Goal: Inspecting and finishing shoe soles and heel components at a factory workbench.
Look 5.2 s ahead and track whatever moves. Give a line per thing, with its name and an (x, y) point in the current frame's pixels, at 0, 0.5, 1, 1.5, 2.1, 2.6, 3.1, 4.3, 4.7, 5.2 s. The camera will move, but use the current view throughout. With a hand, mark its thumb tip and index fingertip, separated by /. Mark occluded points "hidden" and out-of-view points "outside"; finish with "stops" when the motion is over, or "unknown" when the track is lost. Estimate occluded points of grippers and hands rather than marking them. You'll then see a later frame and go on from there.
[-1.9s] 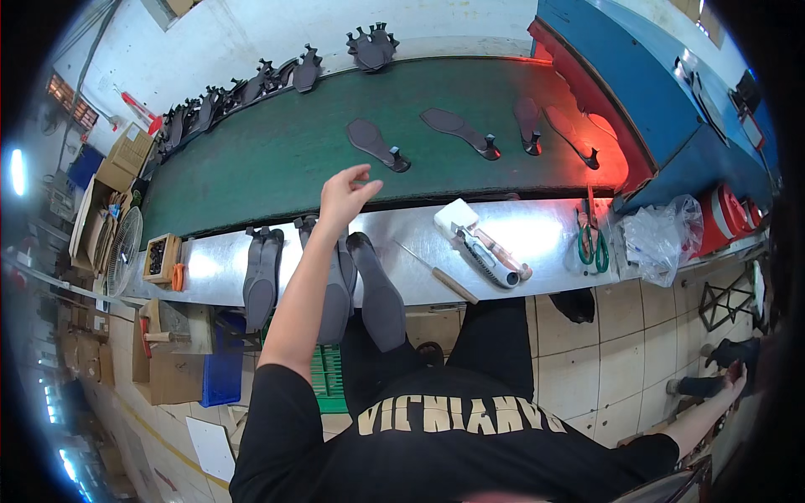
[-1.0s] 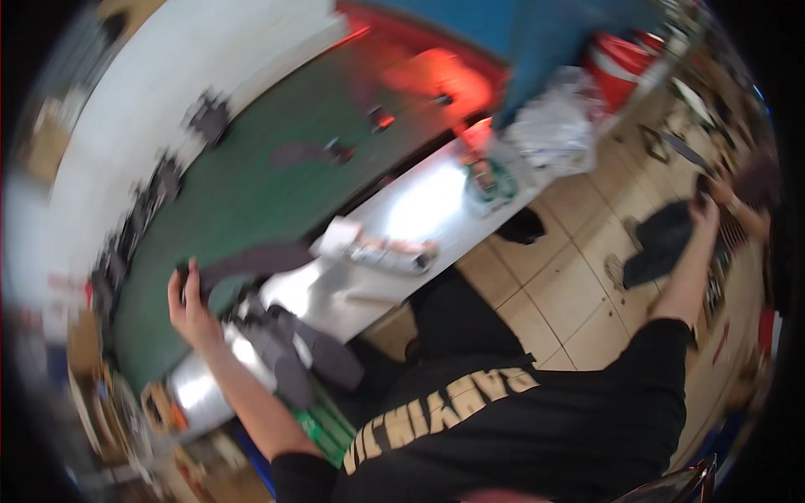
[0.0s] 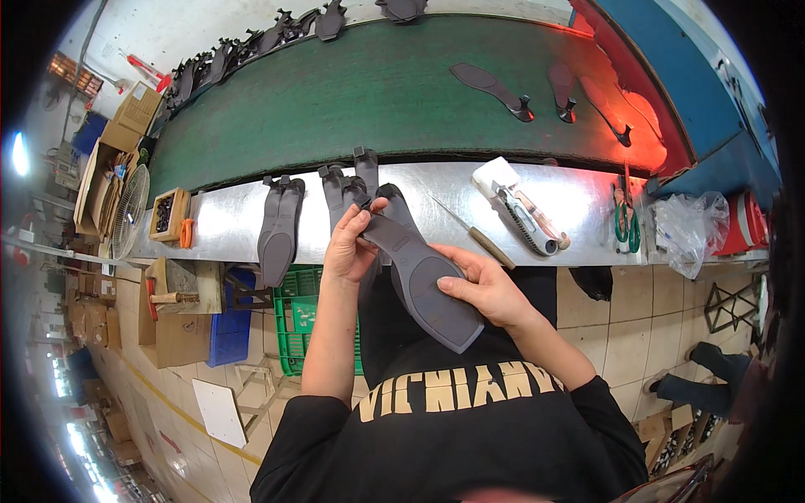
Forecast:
dark grey heeled shoe sole: (421, 270) (424, 241) (435, 256) stops
dark grey heeled shoe sole: (491, 88) (491, 88) (480, 85) (451, 84) (420, 231) stops
thin file with wooden handle: (479, 236) (479, 236) (479, 236) (479, 236) (479, 236) (462, 224) hidden (558, 192) (566, 217) (566, 217)
silver and black utility knife: (525, 221) (525, 221) (525, 221) (525, 221) (525, 221) (539, 237) (571, 244) (572, 204) (582, 203) (579, 219)
white sponge block: (494, 175) (494, 175) (494, 175) (494, 175) (494, 175) (494, 175) (526, 175) (571, 170) (588, 167) (578, 164)
pinkish plastic syringe: (541, 219) (541, 219) (541, 219) (541, 219) (541, 219) (541, 219) (582, 234) hidden (612, 246) (609, 236)
left hand: (363, 212)/(371, 196) (365, 227)/(332, 202) (365, 241)/(337, 209) (372, 234)/(343, 208) (361, 218)/(340, 202) stops
right hand: (442, 279)/(428, 250) (439, 263)/(446, 223) (505, 110)/(527, 96) (502, 81)/(505, 74) (442, 181)/(435, 169) (467, 235)/(477, 218) (520, 210)/(526, 202) (567, 212)/(569, 196) (576, 206)/(580, 190) (571, 159)/(575, 147)

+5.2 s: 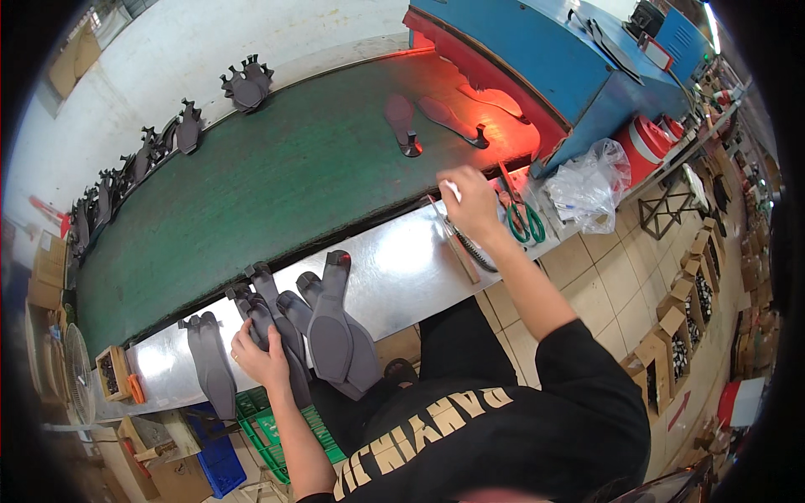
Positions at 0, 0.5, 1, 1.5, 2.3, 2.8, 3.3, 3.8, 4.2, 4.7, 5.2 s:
dark grey heeled shoe sole: (401, 123) (411, 117) (418, 115) (364, 277) (356, 280) stops
dark grey heeled shoe sole: (450, 122) (437, 112) (425, 109) (378, 274) (383, 295) stops
dark grey heeled shoe sole: (494, 101) (494, 101) (494, 101) (494, 101) (463, 117) (429, 145) (407, 353) (359, 355) (376, 393) (399, 394) (378, 392)
pinkish plastic syringe: (508, 244) (502, 238) (495, 231) stops
left hand: (270, 330)/(249, 324) (272, 331)/(250, 326) (274, 333)/(250, 327) (272, 329)/(250, 323) (259, 331)/(238, 325) (419, 322)/(401, 286) (341, 304)/(323, 269) (389, 357)/(340, 290) (405, 386)/(382, 371) (425, 394)/(380, 356) (411, 397)/(373, 364)
right hand: (442, 190)/(442, 177) (433, 129)/(449, 129) (452, 116)/(456, 109) (408, 218)/(388, 212) (488, 122)/(495, 119) (488, 118)/(484, 93) (401, 253)/(389, 211) (353, 313)/(346, 285) (376, 372)/(365, 353) (392, 369)/(383, 357) (422, 267)/(422, 246)

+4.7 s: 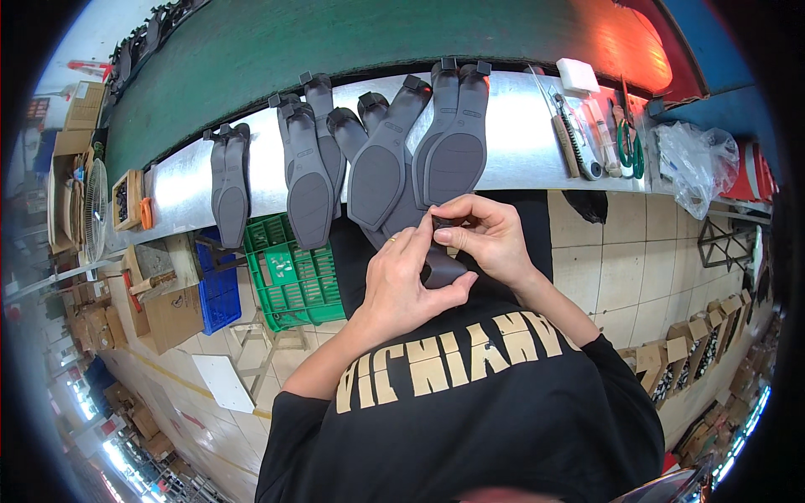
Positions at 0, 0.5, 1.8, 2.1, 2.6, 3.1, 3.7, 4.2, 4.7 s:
dark grey heeled shoe sole: (443, 267) (433, 257) (390, 275) (396, 280) (412, 267) (412, 275) (379, 251) (389, 252) (388, 248)
thin file with wooden handle: (561, 133) (561, 133) (418, 247) (422, 248) (427, 249) (430, 241) (397, 225) (406, 216) (402, 222)
left hand: (467, 279)/(431, 212) (451, 276)/(420, 218) (436, 296)/(422, 241) (440, 300)/(425, 252) (454, 283)/(419, 228) (453, 283)/(425, 237) (399, 270)/(404, 220) (402, 271)/(405, 232) (390, 263)/(402, 233)
right hand: (440, 234)/(435, 214) (513, 131)/(520, 110) (437, 257)/(410, 226) (441, 257)/(414, 226) (444, 259)/(421, 211) (447, 249)/(420, 216) (417, 235)/(393, 199) (420, 233)/(394, 206) (417, 229)/(390, 205)

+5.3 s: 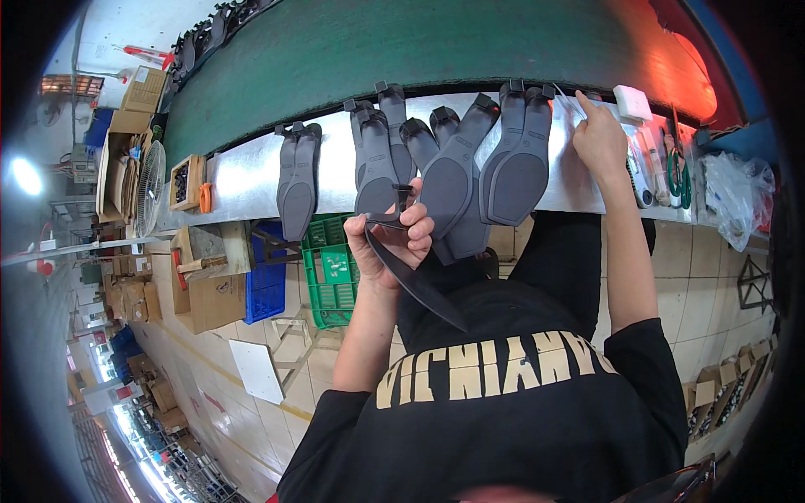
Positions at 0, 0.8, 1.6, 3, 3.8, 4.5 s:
dark grey heeled shoe sole: (402, 267) (401, 268) (446, 264) (446, 271) (442, 269) (450, 274)
thin file with wooden handle: (572, 108) (595, 142) stops
silver and black utility knife: (639, 182) (619, 136) (490, 251) (485, 255) (480, 254) (522, 254)
left hand: (356, 220)/(419, 182) (347, 215)/(420, 176) (472, 281)/(460, 245) (469, 289)/(458, 264) (465, 286)/(457, 262) (465, 256)/(462, 246)
right hand: (584, 120)/(579, 95) (619, 143)/(625, 122) (491, 270)/(472, 223) (481, 269)/(463, 243) (473, 269)/(455, 239) (480, 251)/(461, 223)

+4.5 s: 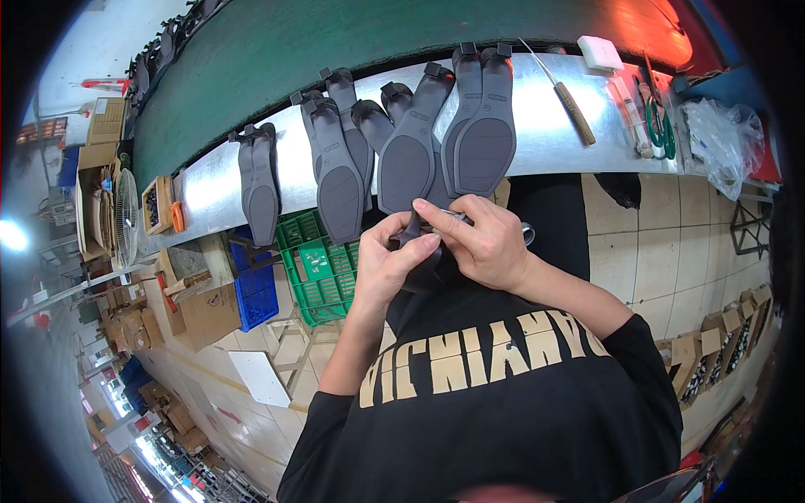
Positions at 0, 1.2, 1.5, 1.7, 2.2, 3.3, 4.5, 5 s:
dark grey heeled shoe sole: (421, 258) (443, 250) (462, 252) (468, 251) (441, 222) (441, 218) (391, 201) (391, 231)
silver and black utility knife: (493, 228) (545, 116) (545, 116) (545, 116) (545, 116) (545, 116) (466, 190) (442, 213)
left hand: (433, 237)/(431, 226) (467, 281)/(453, 235) (481, 274)/(465, 231) (488, 270)/(470, 226) (458, 229)/(462, 202) (406, 181)/(435, 169) (408, 205)/(401, 183) (415, 227)/(403, 209)
right hand: (450, 229)/(422, 203) (463, 224)/(439, 209) (474, 222)/(456, 213) (478, 222)/(460, 212) (481, 184)/(454, 177) (440, 175)/(419, 155) (466, 206)/(440, 160) (435, 223)/(415, 184)

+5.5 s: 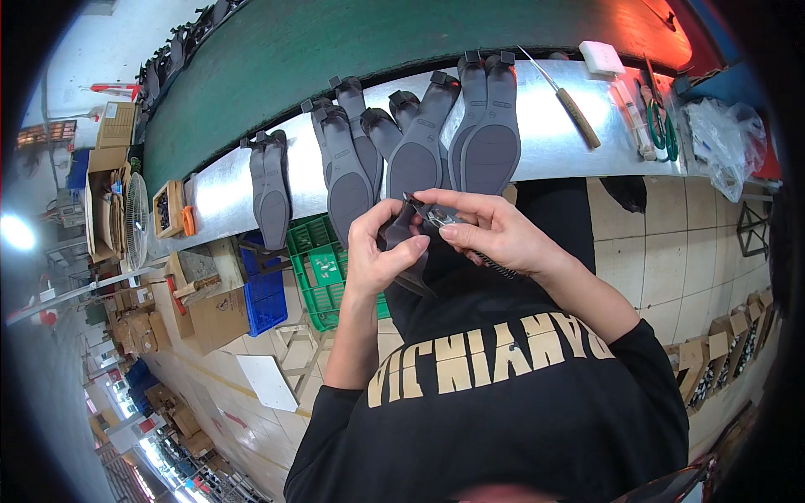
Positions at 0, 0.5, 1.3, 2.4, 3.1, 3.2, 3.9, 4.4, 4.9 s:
dark grey heeled shoe sole: (401, 241) (405, 248) (414, 264) (424, 226) (385, 254) (394, 256) (387, 279) (361, 277) (354, 233)
silver and black utility knife: (450, 223) (454, 228) hidden (554, 116) stops
left hand: (424, 241)/(415, 222) (422, 247)/(419, 230) (417, 233)/(421, 227) (441, 259)/(426, 218) (402, 266)/(367, 242) (410, 270)/(376, 245) (414, 290)/(396, 267) (349, 250)/(356, 225) (365, 221)/(363, 195)
right hand: (443, 232)/(420, 198) (448, 238)/(423, 204) (446, 236)/(421, 202) (428, 190)/(409, 192) (368, 232)/(356, 227) (374, 235)/(363, 231) (472, 165)/(446, 165) (487, 164)/(465, 161) (433, 169)/(413, 162)

